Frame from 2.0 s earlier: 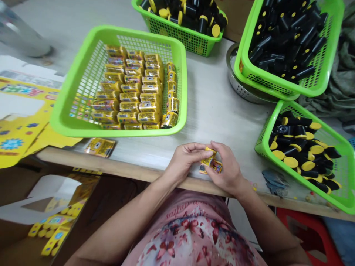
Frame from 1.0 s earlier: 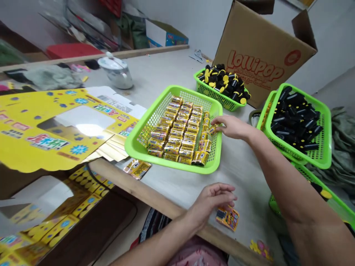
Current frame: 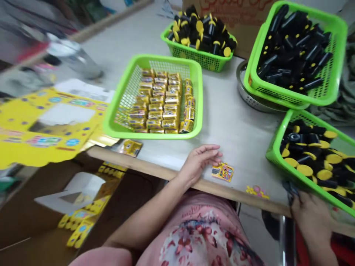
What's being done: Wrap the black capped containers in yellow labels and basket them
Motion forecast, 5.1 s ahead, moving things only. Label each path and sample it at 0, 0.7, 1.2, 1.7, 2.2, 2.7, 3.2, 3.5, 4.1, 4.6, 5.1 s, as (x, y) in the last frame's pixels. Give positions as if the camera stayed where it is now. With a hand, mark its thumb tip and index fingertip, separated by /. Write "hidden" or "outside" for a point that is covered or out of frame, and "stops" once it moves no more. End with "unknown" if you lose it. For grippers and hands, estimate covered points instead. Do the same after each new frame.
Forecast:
black container with yellow cap: hidden (295, 138) (295, 138) (292, 137) (285, 140) (243, 165) (232, 159) (230, 160) (220, 160) (221, 157) (225, 157)
yellow label sleeve: hidden (223, 169) (225, 163) (221, 162) (225, 165) (228, 169) (220, 163) (221, 163) (215, 162) (218, 158) (224, 158)
left hand: (219, 153)/(219, 150) (219, 153)/(219, 150) (230, 163)/(230, 167) (231, 164)/(224, 164) (230, 167)/(226, 168) (231, 173)/(230, 169) (229, 162)/(225, 159) (229, 164)/(223, 159) (225, 153)/(223, 157) (230, 165)/(223, 152) (224, 151)/(230, 157)
right hand: (294, 194)/(287, 191) (233, 175)/(222, 168) (233, 169)/(230, 156) (297, 141)/(295, 130) (281, 149)/(280, 133) (244, 172)/(235, 161) (231, 165)/(226, 155) (230, 164)/(220, 155) (223, 166)/(219, 147) (227, 155)/(227, 151) (222, 164)/(230, 142)

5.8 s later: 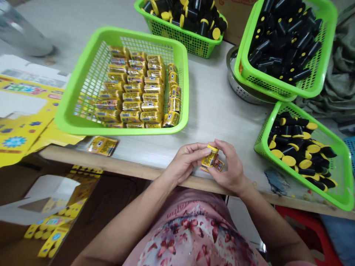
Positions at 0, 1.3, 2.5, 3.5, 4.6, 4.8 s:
black container with yellow cap: (209, 155) (204, 156) (172, 78) (171, 81) stops
yellow label sleeve: (209, 157) (203, 157) (171, 78) stops
left hand: (214, 152)/(215, 151) (214, 159)/(211, 144) (205, 153)/(212, 152) (206, 151)/(211, 152) (204, 149)/(209, 150) (215, 157)/(219, 153)
right hand: (210, 163)/(215, 143) (221, 164)/(200, 154) (175, 76)/(177, 79) (178, 92)/(180, 94) (190, 98)/(190, 98) (248, 163)/(245, 158)

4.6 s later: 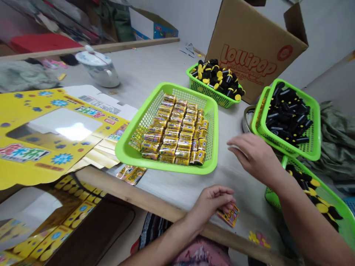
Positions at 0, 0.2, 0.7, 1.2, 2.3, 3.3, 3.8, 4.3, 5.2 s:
yellow label sleeve: hidden hidden hidden hidden (252, 208) (252, 208) (250, 202) (256, 204) (246, 197)
small blue-grey rag: hidden hidden (292, 241) (310, 257) (299, 245) stops
left hand: (236, 195)/(233, 194) (241, 203)/(241, 197) (292, 252)/(285, 251) (291, 252)/(285, 247) (250, 209)/(246, 215) (249, 209)/(243, 202) (254, 205)/(244, 200) (258, 206)/(247, 196) (248, 195)/(239, 191)
right hand: (229, 147)/(226, 146) (271, 215)/(266, 208) (294, 246)/(286, 238) (299, 247)/(303, 243) (250, 213)/(254, 195) (255, 204)/(248, 202) (294, 178)/(292, 181) (288, 176)/(293, 175) (265, 192)/(259, 180)

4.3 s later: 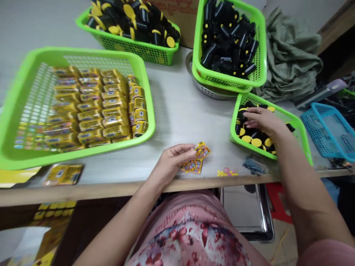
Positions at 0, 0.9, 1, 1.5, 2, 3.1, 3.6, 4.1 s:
black container with yellow cap: hidden (208, 134) (210, 138) (199, 150) (207, 138) (197, 141) (191, 149) (193, 149)
yellow label sleeve: (201, 151) (195, 149) (193, 149) (191, 145) (194, 150) (189, 150) (188, 153) (191, 150)
left hand: (198, 152)/(196, 148) (193, 147)/(190, 147) (192, 147)/(188, 147) (192, 146)/(192, 148) (194, 151)/(189, 150) (196, 149)/(192, 144) (194, 148)/(195, 147) (199, 152)/(195, 145)
right hand: (240, 115)/(245, 112) (210, 137)/(207, 129) (210, 142)/(206, 132) (201, 158)/(196, 144) (210, 141)/(207, 130) (199, 149)/(201, 135) (200, 149)/(196, 139) (201, 140)/(199, 140)

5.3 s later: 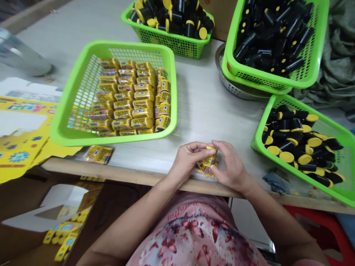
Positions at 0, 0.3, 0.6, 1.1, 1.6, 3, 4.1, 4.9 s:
black container with yellow cap: (209, 156) (213, 152) (211, 154) (210, 150) (190, 100) (165, 74) stops
yellow label sleeve: (209, 157) (213, 154) (211, 156) (209, 152) (190, 100) (165, 74) stops
left hand: (218, 152)/(213, 149) (217, 150)/(218, 149) (217, 153)/(214, 153) (218, 155)/(214, 145) (198, 151)/(197, 136) (207, 151)/(213, 146) (195, 153)/(197, 153) (209, 165)/(202, 167)
right hand: (214, 162)/(213, 142) (215, 160)/(221, 138) (214, 161)/(217, 140) (214, 159)/(214, 140) (199, 103)/(184, 92) (245, 147)/(246, 148) (213, 173)/(206, 164) (214, 169)/(204, 164)

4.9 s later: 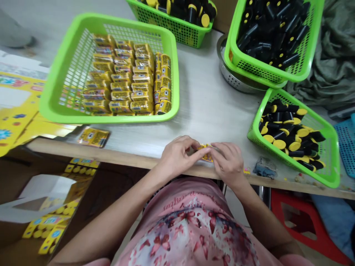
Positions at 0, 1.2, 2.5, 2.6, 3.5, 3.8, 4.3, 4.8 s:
black container with yellow cap: hidden hidden hidden (277, 104) (219, 121) (217, 122) (212, 122) (209, 126)
yellow label sleeve: (204, 151) (209, 124) (211, 128) (211, 128) (209, 126) (207, 126) (205, 129) (205, 130)
left hand: (209, 148)/(202, 152) (208, 121)/(209, 125) (210, 131)/(205, 126) (209, 130)/(205, 126) (209, 126)/(205, 125) (213, 129)/(209, 123) (213, 126)/(210, 123) (212, 124)/(210, 126)
right hand: (213, 154)/(204, 150) (208, 118)/(209, 123) (274, 109)/(274, 105) (277, 105)/(282, 101) (224, 119)/(225, 115) (223, 120)/(222, 118) (216, 122)/(219, 121) (217, 126)/(215, 120)

